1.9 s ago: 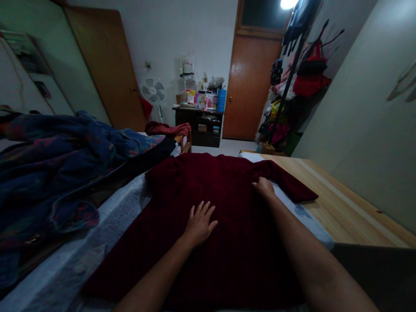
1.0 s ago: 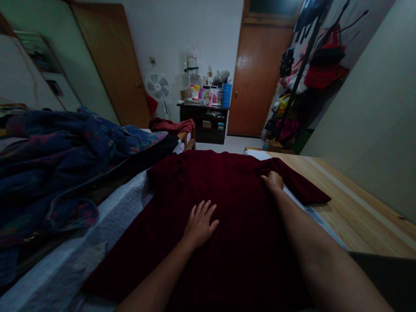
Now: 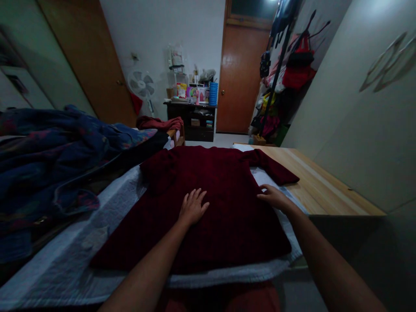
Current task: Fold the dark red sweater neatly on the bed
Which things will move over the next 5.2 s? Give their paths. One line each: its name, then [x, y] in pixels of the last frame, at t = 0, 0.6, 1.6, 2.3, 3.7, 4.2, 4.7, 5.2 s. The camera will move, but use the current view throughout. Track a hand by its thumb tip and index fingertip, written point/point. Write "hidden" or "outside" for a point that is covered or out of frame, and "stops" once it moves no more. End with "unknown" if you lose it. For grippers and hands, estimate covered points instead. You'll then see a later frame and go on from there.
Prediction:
dark red sweater: [207, 199] [207, 199] [206, 207] stops
left hand: [207, 204]/[206, 192] [208, 239]/[207, 217] [203, 274]/[206, 252] [200, 265]/[204, 262] [156, 240]/[148, 222] [187, 229]/[184, 213] [191, 232]/[198, 217] [198, 238]/[202, 223]
right hand: [258, 195]/[257, 192] [267, 216]/[268, 202] [211, 244]/[207, 231] [210, 262]/[209, 263] [199, 238]/[198, 222] [199, 239]/[198, 222] [198, 244]/[199, 223] [217, 247]/[212, 233]

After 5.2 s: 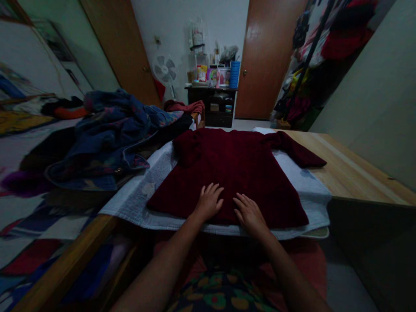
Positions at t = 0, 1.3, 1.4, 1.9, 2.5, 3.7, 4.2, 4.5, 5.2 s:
left hand: [221, 201]/[224, 190] [230, 207]/[229, 202] [230, 207]/[229, 202] [228, 206]/[229, 202] [230, 216]/[230, 203] [229, 216]/[230, 203] [241, 205]/[240, 197] [243, 209]/[242, 195] [243, 209]/[242, 195]
right hand: [237, 209]/[232, 199] [250, 206]/[244, 202] [253, 208]/[246, 204] [237, 202]/[232, 196] [244, 212]/[241, 200] [257, 211]/[256, 201] [291, 200]/[295, 198] [293, 199]/[289, 199] [300, 202]/[300, 203]

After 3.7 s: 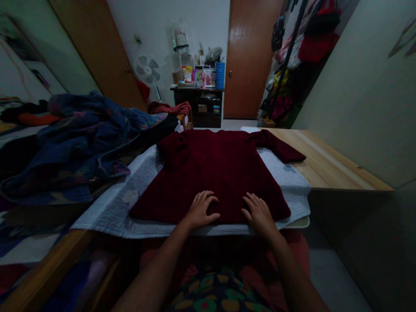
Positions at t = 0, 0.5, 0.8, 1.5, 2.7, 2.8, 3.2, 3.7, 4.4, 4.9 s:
left hand: [217, 216]/[218, 203] [228, 205]/[227, 196] [231, 208]/[230, 194] [231, 208]/[230, 194] [230, 208]/[230, 194] [230, 208]/[230, 194] [228, 207]/[228, 193] [220, 205]/[221, 191] [190, 199]/[186, 189] [173, 197]/[164, 187]
right hand: [245, 208]/[243, 199] [274, 195]/[279, 192] [276, 194]/[274, 194] [282, 196]/[283, 197] [286, 204]/[288, 203] [287, 200]/[291, 199] [235, 191]/[227, 184] [225, 196]/[219, 188] stops

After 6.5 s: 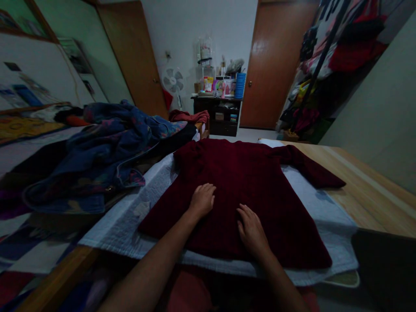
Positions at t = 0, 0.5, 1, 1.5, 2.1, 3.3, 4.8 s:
left hand: [213, 196]/[216, 188] [222, 187]/[220, 181] [218, 185]/[216, 177] [218, 185]/[216, 177] [208, 174]/[203, 166] [221, 168]/[216, 162] [227, 172]/[229, 169]
right hand: [242, 222]/[236, 210] [242, 223]/[236, 210] [234, 195]/[231, 197] [225, 181]/[224, 175] [225, 182]/[225, 175] [226, 181]/[224, 175] [235, 173]/[231, 172]

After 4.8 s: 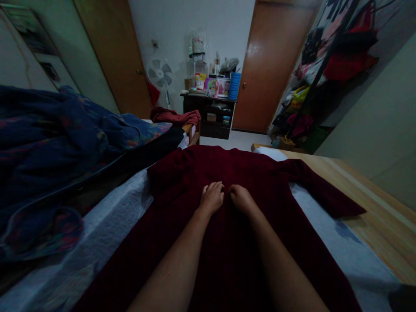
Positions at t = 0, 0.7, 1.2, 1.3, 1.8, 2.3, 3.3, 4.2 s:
left hand: [223, 193]/[225, 188] [223, 194]/[225, 183] [222, 194]/[225, 183] [222, 195]/[226, 183] [229, 186]/[226, 177] [228, 186]/[225, 177] [228, 186]/[226, 176] [260, 209]/[253, 193]
right hand: [233, 194]/[227, 192] [231, 189]/[237, 181] [232, 188]/[232, 180] [232, 188]/[232, 180] [235, 188]/[233, 180] [280, 174]/[277, 169] [283, 183]/[283, 182] [285, 180]/[287, 179]

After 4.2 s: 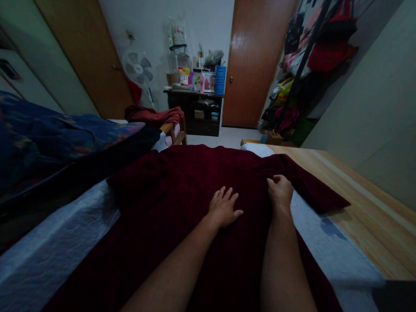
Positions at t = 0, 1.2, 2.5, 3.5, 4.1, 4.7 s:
left hand: [243, 212]/[238, 194] [249, 194]/[249, 183] [218, 194]/[218, 183] [214, 189]/[214, 180] stops
right hand: [269, 178]/[271, 177] [269, 179]/[267, 175] [226, 189]/[226, 181] [218, 169]/[223, 163] [217, 160]/[224, 154] [220, 161]/[223, 157]

